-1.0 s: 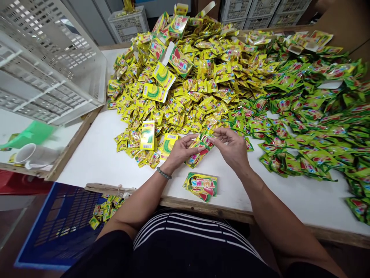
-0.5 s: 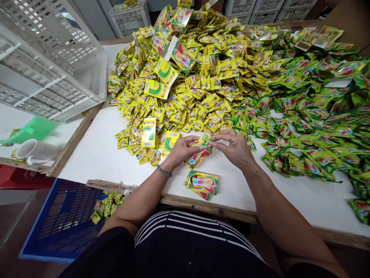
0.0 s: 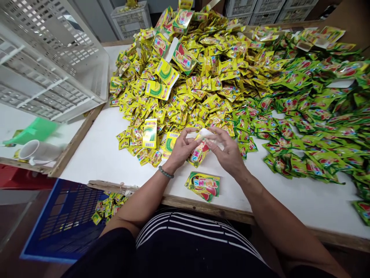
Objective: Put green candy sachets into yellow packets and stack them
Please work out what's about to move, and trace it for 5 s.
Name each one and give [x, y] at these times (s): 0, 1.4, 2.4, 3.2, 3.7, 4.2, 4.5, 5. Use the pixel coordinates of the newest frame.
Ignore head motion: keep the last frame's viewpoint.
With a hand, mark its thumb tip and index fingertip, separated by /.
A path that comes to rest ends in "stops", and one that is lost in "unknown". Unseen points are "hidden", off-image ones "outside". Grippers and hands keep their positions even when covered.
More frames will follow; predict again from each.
yellow watermelon candy packet: [199, 151] [203, 152] [199, 152] [202, 174] [205, 157] [202, 166] [206, 168] [206, 168]
yellow watermelon candy packet: [171, 143] [171, 143] [171, 143] [171, 143] [172, 136] [179, 135] [197, 140] [202, 141]
green candy sachet: hidden hidden hidden [231, 153] [231, 153] [231, 153] [232, 145] [247, 126]
left hand: [203, 140]/[198, 132] [210, 156]/[204, 140] [203, 144]/[201, 138] [210, 159]/[206, 155] [180, 138]/[172, 124] [184, 130]/[171, 119] [196, 141]/[187, 131] [197, 144]/[194, 136]
right hand: [205, 142]/[206, 131] [210, 137]/[212, 136] [208, 146]/[205, 142] [227, 143]/[230, 147] [222, 149]/[230, 150] [204, 163]/[204, 157] [230, 149]/[231, 142] [234, 128]/[234, 126]

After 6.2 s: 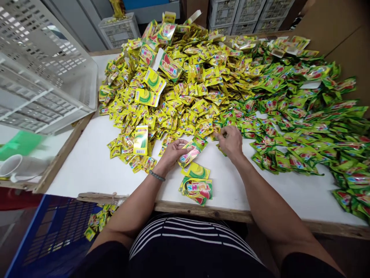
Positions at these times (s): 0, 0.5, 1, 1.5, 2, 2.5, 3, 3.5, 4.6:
yellow candy sachet: [218, 132] [208, 149] [209, 144] [201, 144] [203, 144] [203, 143] [203, 147] [201, 145] hidden
left hand: [196, 150]/[189, 145] [198, 154]/[194, 149] [199, 152]/[195, 146] [197, 154]/[197, 146] [199, 156]/[197, 144] [199, 155]/[198, 144] [201, 161]/[202, 147] [204, 158]/[203, 148] [203, 157]/[200, 149]
right hand: [216, 130]/[220, 134] [207, 147]/[205, 147] [205, 141]/[209, 142] [200, 143]/[205, 142] [201, 144]/[207, 144] [201, 144]/[207, 146] [202, 149]/[207, 153] [199, 148]/[202, 154] [194, 146]/[196, 158]

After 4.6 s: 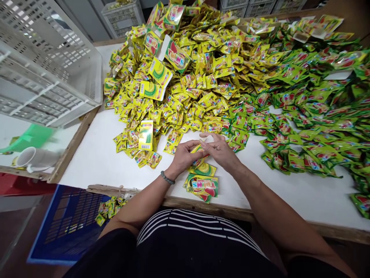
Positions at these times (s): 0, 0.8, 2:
left hand: [209, 154]/[206, 145] [197, 141]/[196, 135] [196, 142]/[191, 136]
right hand: [200, 143]/[202, 155] [200, 143]/[200, 144] [203, 147]/[198, 142]

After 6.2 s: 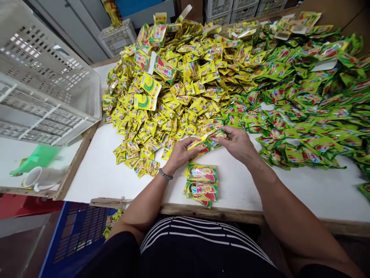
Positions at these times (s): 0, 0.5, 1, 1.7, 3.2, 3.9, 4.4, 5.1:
stack of yellow watermelon candy packets: [202, 192] [202, 192] [202, 192] [202, 192] [202, 192] [202, 192] [208, 194] [217, 208]
yellow watermelon candy packet: [199, 147] [198, 150] [198, 152] [193, 145] [192, 154] [208, 174] hidden hidden
green candy sachet: [216, 137] [209, 137] [207, 139] hidden hidden hidden hidden hidden
left hand: [204, 148]/[203, 144] [207, 152]/[206, 145] [201, 148]/[201, 142] [195, 138]/[187, 127] [196, 145]/[192, 135] [218, 184]/[216, 164] [205, 195]/[205, 179] [218, 216]/[217, 201]
right hand: [212, 138]/[211, 134] [205, 138]/[209, 135] [206, 140]/[210, 137] [205, 137]/[206, 132] [202, 145]/[196, 143] [225, 123]/[216, 126] [218, 128]/[216, 132] [218, 129]/[219, 134]

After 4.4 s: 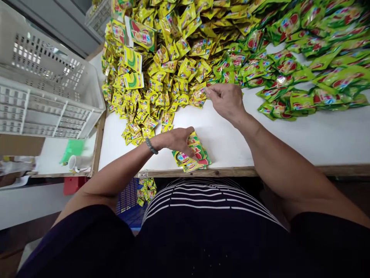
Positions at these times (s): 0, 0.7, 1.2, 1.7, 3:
stack of yellow watermelon candy packets: [193, 154] [194, 162] [193, 169] [184, 126] [104, 196]
left hand: [194, 158]/[195, 144] [201, 171]/[203, 160] [195, 181]/[204, 154] [196, 142]/[175, 114] [113, 198]/[95, 205]
right hand: [202, 90]/[203, 96] [204, 92]/[207, 98] [202, 95]/[207, 102] [209, 80]/[197, 85] [195, 117]/[196, 106]

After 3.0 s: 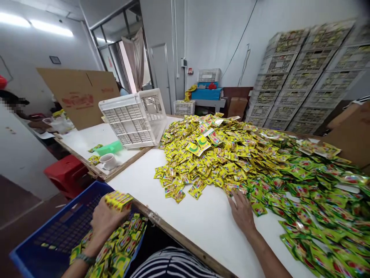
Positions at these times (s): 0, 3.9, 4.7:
left hand: [123, 211]/[102, 204] [206, 212]/[210, 197] [208, 203]/[207, 198]

